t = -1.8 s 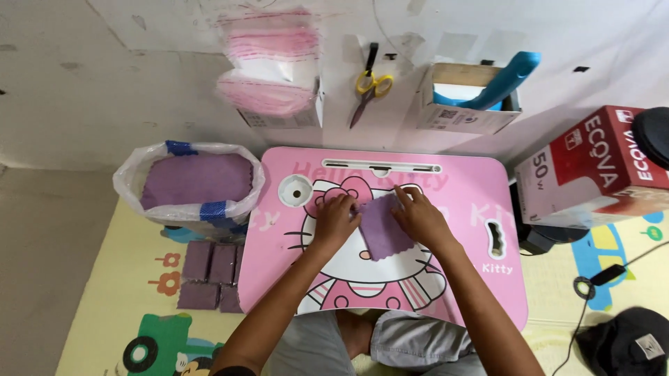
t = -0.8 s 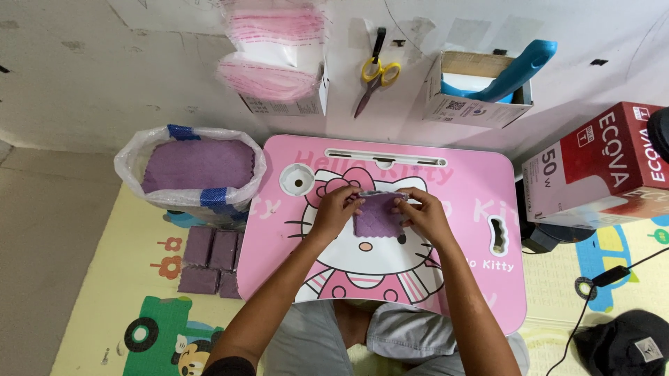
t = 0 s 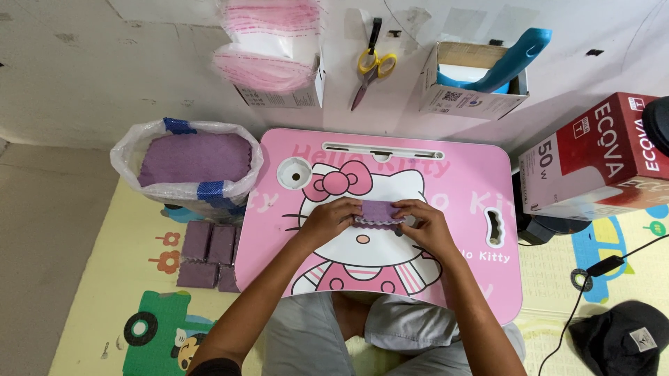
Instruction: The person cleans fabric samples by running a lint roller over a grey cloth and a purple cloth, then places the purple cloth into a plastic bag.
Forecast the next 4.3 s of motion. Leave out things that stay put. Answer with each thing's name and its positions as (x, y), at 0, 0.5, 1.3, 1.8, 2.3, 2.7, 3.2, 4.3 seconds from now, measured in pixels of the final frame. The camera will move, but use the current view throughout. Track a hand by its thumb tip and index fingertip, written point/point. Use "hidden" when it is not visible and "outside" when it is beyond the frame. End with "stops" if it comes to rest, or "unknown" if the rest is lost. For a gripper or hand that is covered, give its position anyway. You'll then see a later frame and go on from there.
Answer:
folded purple cloth: (377, 213) (376, 215) (378, 214) (368, 220) stops
blue lint roller: (494, 73) (494, 73) (494, 73) (494, 73) (494, 73) (476, 68) (501, 28) (400, 249)
left hand: (352, 220)/(358, 215) (350, 220)/(356, 219) (347, 221)/(355, 221) (351, 208)/(360, 203) stops
right hand: (397, 226)/(393, 218) (396, 228)/(392, 225) (394, 234)/(389, 233) (366, 254)/(357, 245) (420, 192)/(408, 182) (513, 81)/(493, 79) (558, 23)/(551, 24) (413, 271)/(414, 254)

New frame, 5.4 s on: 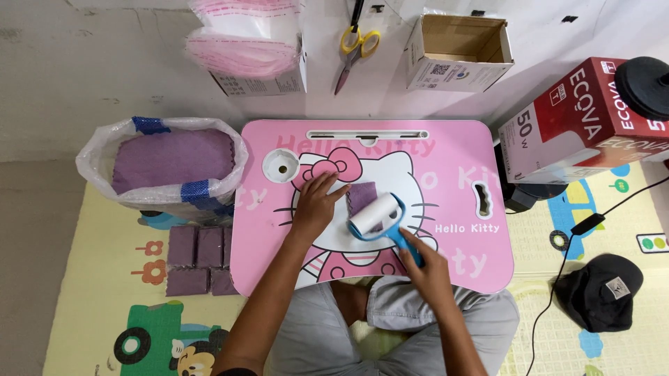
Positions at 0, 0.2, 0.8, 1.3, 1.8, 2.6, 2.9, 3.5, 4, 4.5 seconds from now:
blue lint roller: (389, 227) (374, 207) (382, 209) (390, 216) (387, 218) (398, 239) (377, 206) (393, 212) (380, 203) (402, 235)
right hand: (400, 251)/(400, 230) (393, 222)/(386, 205) (402, 224)/(396, 207) (408, 234)/(403, 221) (394, 243)/(399, 223) (409, 264)/(410, 243) (396, 223)/(389, 212) (418, 228)/(408, 210) (402, 221)/(393, 205) (424, 259)/(419, 240)

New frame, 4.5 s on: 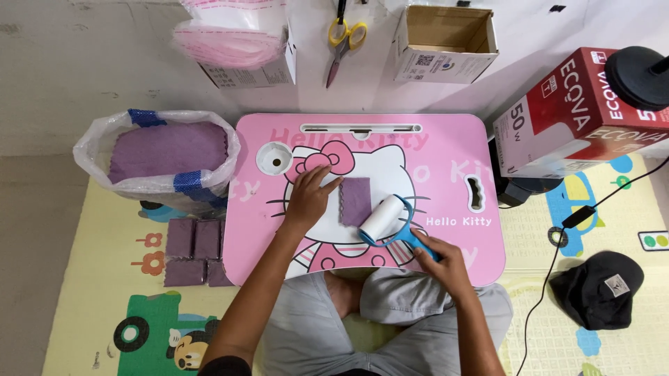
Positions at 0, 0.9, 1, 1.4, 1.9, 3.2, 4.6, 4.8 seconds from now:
blue lint roller: (396, 229) (424, 215) (426, 214) (433, 213) (402, 229) (376, 228) (367, 210) (380, 223)
left hand: (326, 187)/(343, 178) (364, 192)/(370, 187) (364, 182)/(370, 178) (344, 204)/(349, 197) (331, 198)/(347, 187) (324, 196)/(337, 184) stops
right hand: (415, 252)/(411, 234) (436, 242)/(441, 220) (439, 241)/(443, 221) (444, 239)/(446, 219) (420, 253)/(419, 231) (384, 255)/(388, 234) (381, 235)/(381, 216) (396, 248)/(395, 227)

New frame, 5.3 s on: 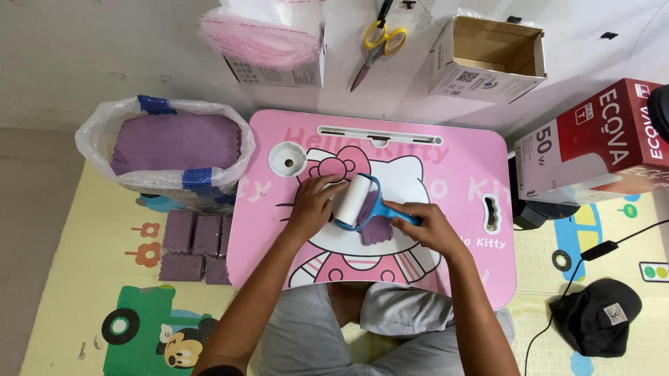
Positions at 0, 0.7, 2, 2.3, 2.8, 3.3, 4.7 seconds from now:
blue lint roller: (373, 207) (382, 209) (393, 234) (397, 252) (389, 223) (389, 225) (544, 107)
left hand: (327, 197)/(350, 184) (334, 201)/(352, 197) (337, 203)/(353, 191) stops
right hand: (395, 220)/(386, 203) (408, 225)/(398, 207) (406, 261)/(411, 240) (402, 284)/(410, 261) (394, 251)/(403, 231) (406, 250)/(404, 232) (567, 164)/(583, 133)

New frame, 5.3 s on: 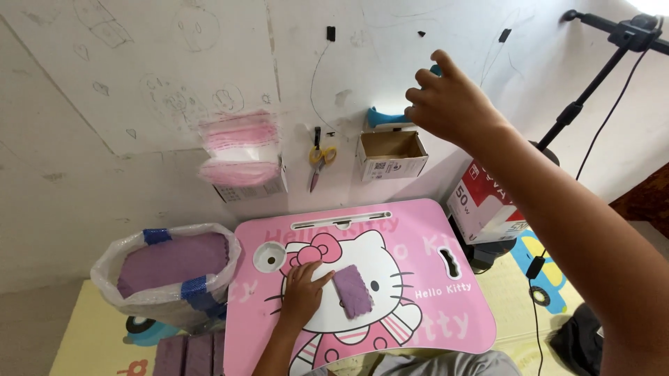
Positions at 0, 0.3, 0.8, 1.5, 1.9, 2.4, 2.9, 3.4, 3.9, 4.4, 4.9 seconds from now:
blue lint roller: (402, 110) (396, 125) (394, 129) (391, 143) (390, 144) (408, 149) stops
left hand: (320, 285)/(333, 272) (319, 284)/(333, 272) (320, 284)/(332, 272) (322, 284)/(334, 271) (321, 283)/(338, 271) (319, 284)/(335, 272) (299, 260)/(308, 242) (240, 183)/(243, 173) (238, 158)/(241, 159) (235, 154)/(238, 154) (245, 166)/(242, 163)
right hand: (436, 102)/(433, 108) (429, 114)/(424, 118) (424, 115)/(424, 123) (415, 139)/(414, 143) (421, 141)/(405, 147) (382, 220)/(376, 217) (356, 280)/(356, 258) (362, 277)/(363, 261) (363, 272)/(363, 258) stops

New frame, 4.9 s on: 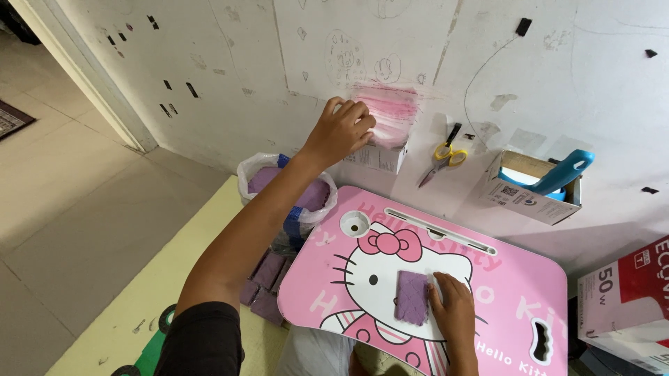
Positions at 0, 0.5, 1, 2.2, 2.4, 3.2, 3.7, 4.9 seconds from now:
folded purple cloth: (412, 298) (412, 298) (412, 298) (412, 298) (412, 298) (412, 298) (412, 304) (429, 283)
small clear plastic bag: hidden (364, 121) (359, 133) (388, 284) (386, 296) (382, 293) (382, 290) (393, 299)
left hand: (368, 130)/(368, 124) (354, 116)/(359, 113) (352, 112)/(359, 109) (398, 266)/(408, 248) (400, 266)/(408, 249) (384, 272)/(387, 273) (385, 269)/(387, 270) (402, 289)/(404, 286)
right hand: (429, 287)/(436, 275) (429, 289)/(435, 277) (429, 287)/(435, 276) (417, 296)/(422, 268) (407, 291)/(407, 286) (427, 288)/(424, 275) (415, 300)/(425, 287) (433, 284)/(439, 271)

